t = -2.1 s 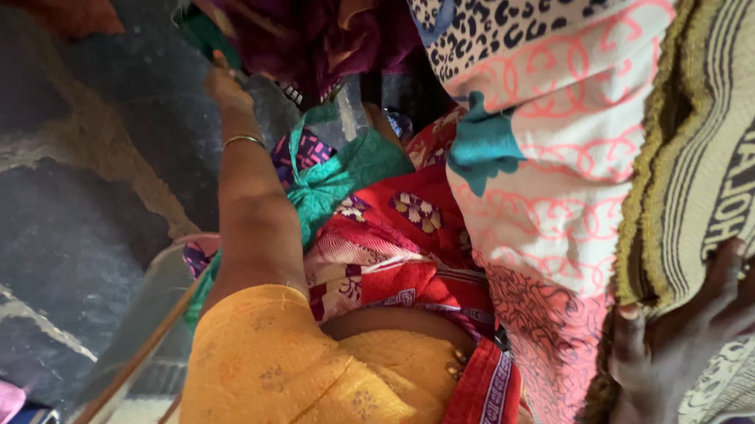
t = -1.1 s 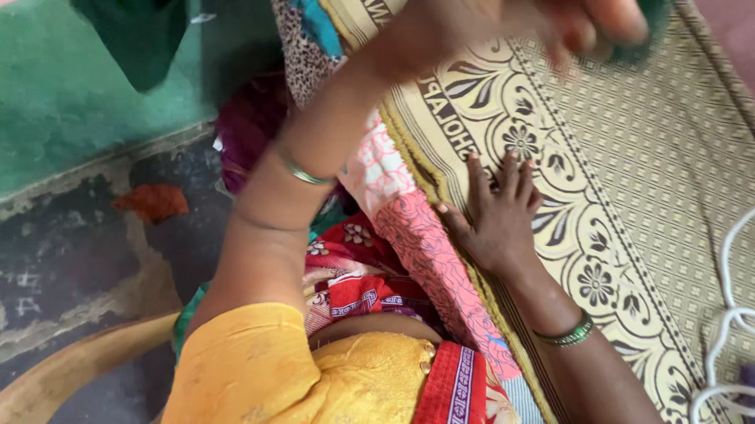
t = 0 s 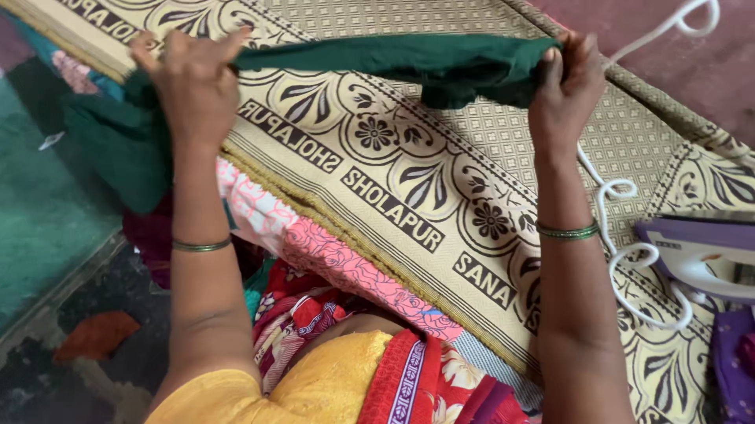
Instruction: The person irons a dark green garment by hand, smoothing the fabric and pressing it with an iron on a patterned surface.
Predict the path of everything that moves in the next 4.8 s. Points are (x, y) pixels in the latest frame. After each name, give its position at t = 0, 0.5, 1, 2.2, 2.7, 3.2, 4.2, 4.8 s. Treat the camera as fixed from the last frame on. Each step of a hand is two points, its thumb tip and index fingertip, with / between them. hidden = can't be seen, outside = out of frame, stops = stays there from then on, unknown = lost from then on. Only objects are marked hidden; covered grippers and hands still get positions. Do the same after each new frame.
dark green blouse: (330, 57) (379, 54) (456, 100) (393, 111) (365, 146) (370, 138) (382, 118) (373, 125)
left hand: (213, 68)/(248, 46) (197, 51)/(176, 24) (347, 131)/(352, 114) (113, 44)/(111, 31) (419, 110)/(435, 89) unknown
right hand: (555, 45)/(554, 56) (705, 33)/(675, 64) (748, 72)/(728, 83) (717, 208)/(690, 172) (490, 184)/(485, 169) (538, 198)/(549, 198) (591, 51)/(590, 42) (592, 46)/(594, 13)

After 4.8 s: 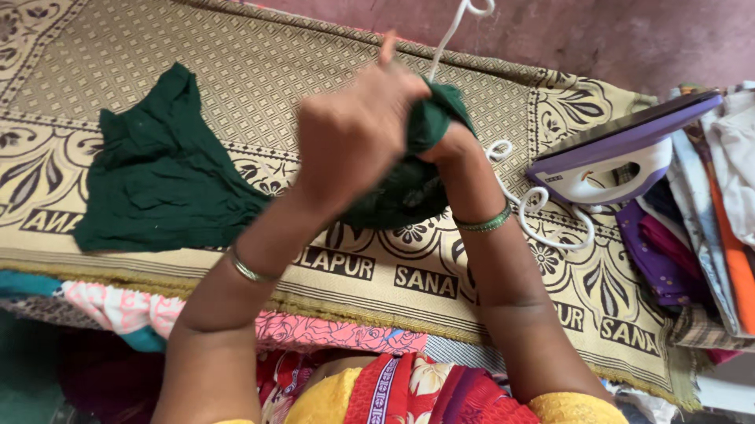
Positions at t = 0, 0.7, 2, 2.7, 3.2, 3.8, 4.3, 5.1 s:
dark green blouse: (242, 206) (308, 148) hidden (337, 135) (352, 133) (375, 147) (374, 153) (363, 154)
left hand: (409, 92)/(412, 92) outside/(277, 32) unknown
right hand: (395, 66)/(388, 37) (474, 54)/outside (351, 183)/(329, 145) (423, 188)/(408, 143) (359, 186)/(357, 162) (395, 213)/(377, 179) (370, 195)/(382, 151) (377, 185)/(386, 171)

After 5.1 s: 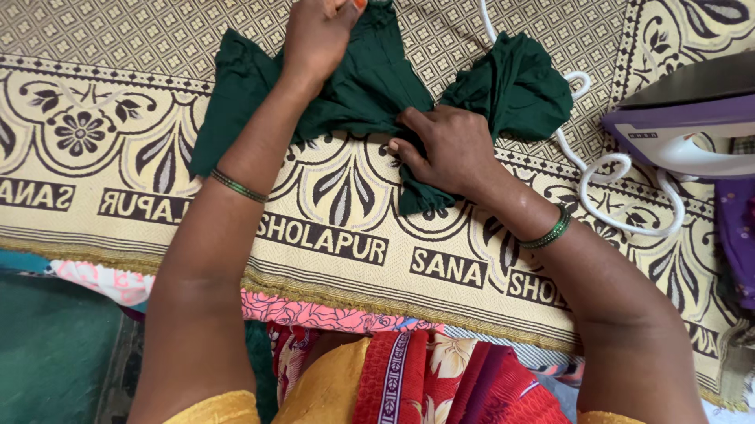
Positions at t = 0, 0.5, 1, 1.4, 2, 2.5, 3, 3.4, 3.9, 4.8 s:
dark green blouse: (377, 94) (379, 102) (377, 94) (369, 109) (372, 125) (453, 168) (423, 168) (428, 188) (253, 138) (246, 85)
left hand: (356, 5)/(354, 11) (374, 48)/(355, 43) outside/(302, 20) (253, 103)/(224, 83) (393, 196)/(406, 165) (391, 242)/(385, 197) (80, 80)/(123, 106) (280, 162)/(276, 165) (73, 84)/(52, 78) (216, 93)/(228, 78)
right hand: (394, 144)/(407, 124) (394, 145)/(409, 131) (396, 144)/(409, 131) (406, 162)/(422, 141) (310, 150)/(295, 116) (331, 120)/(325, 61) (251, 154)/(240, 97) (262, 159)/(269, 82) (438, 137)/(421, 47) (344, 147)/(335, 98)

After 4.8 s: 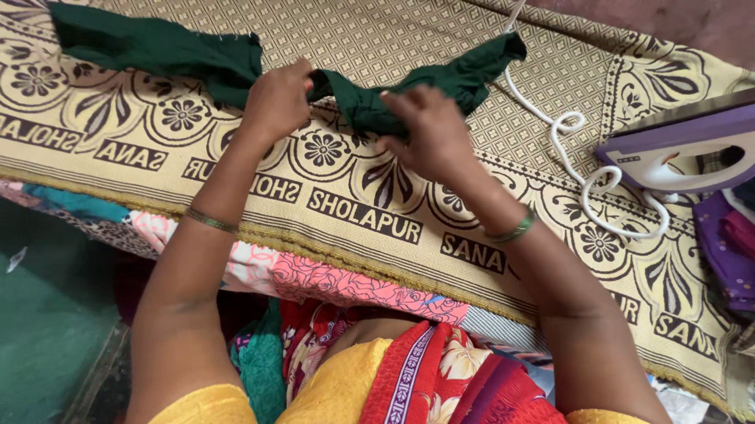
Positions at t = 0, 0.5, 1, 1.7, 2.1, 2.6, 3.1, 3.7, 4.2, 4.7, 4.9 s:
dark green blouse: (324, 85) (393, 52) (411, 28) (392, 12) outside (343, 123) (364, 159) (382, 148) (415, 125) (405, 134) (408, 136)
left hand: (295, 93)/(306, 83) (206, 39)/(209, 17) (137, 26)/outside outside outside (245, 21)/outside (356, 125)/(340, 103) (370, 139)/(333, 88) (325, 113)/(313, 78) (292, 74)/(300, 73) (292, 76)/(297, 79)
right hand: (393, 138)/(394, 97) (517, 67)/(518, 22) (644, 56)/(666, 35) (646, 38)/(703, 3) outside (392, 259)/(366, 240) (432, 166)/(434, 131) (538, 139)/(526, 141) (526, 151)/(525, 127) (469, 211)/(451, 196) (480, 218)/(459, 204)

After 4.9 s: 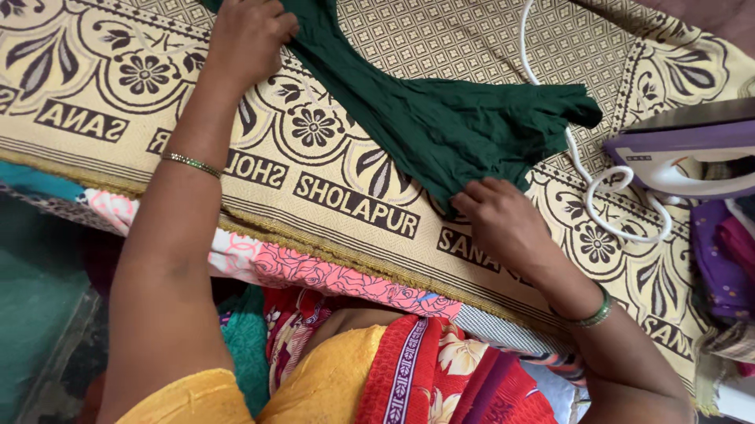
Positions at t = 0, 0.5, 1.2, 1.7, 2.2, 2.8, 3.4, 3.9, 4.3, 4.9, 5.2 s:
dark green blouse: (407, 118) (374, 116) (353, 106) (361, 120) (368, 125) (384, 129) (377, 125) (364, 121) (342, 115) (336, 107) (336, 107)
purple and white corded iron: (694, 151) (694, 151) (694, 151) (694, 151) (694, 151) (694, 151) (707, 148) (468, 169) (476, 163) (438, 154) (444, 162)
left hand: (274, 36)/(280, 40) (309, 83)/(318, 59) (434, 134)/(438, 84) (464, 154)/(467, 107) (471, 211)/(462, 111) (424, 84)/(408, 52) (404, 97)/(396, 88) (379, 77)/(377, 75) (323, 85)/(307, 72) (315, 73)/(307, 64) (297, 66)/(298, 59)
right hand: (481, 217)/(460, 200) (464, 234)/(452, 217) (472, 264)/(471, 253) (503, 197)/(518, 190) (552, 188)/(557, 183) (743, 202)/outside (741, 170)/outside (469, 145)/(469, 106) (484, 149)/(470, 111) (435, 139)/(421, 109) (458, 155)/(439, 118)

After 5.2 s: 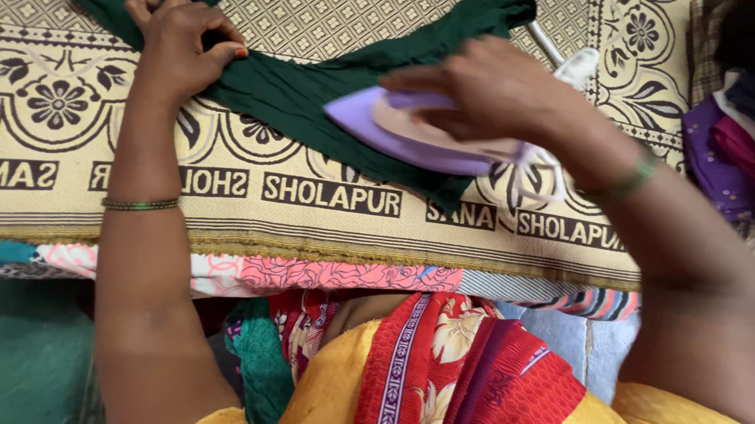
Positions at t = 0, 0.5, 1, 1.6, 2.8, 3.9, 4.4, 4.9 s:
dark green blouse: (289, 92) (307, 100) (258, 71) (268, 79) (316, 96) hidden hidden (306, 110)
purple and white corded iron: (419, 127) (458, 182) (346, 135) (400, 165) (227, 24) hidden (347, 115) (181, 56)
left hand: (234, 54)/(233, 45) (225, 52)/(207, 40) (198, 38)/(147, 2) (131, 3)/(120, 6) outside unknown
right hand: (432, 119)/(403, 81) (470, 198)/(436, 163) (332, 109)/(307, 76) (400, 152)/(374, 109) outside unknown

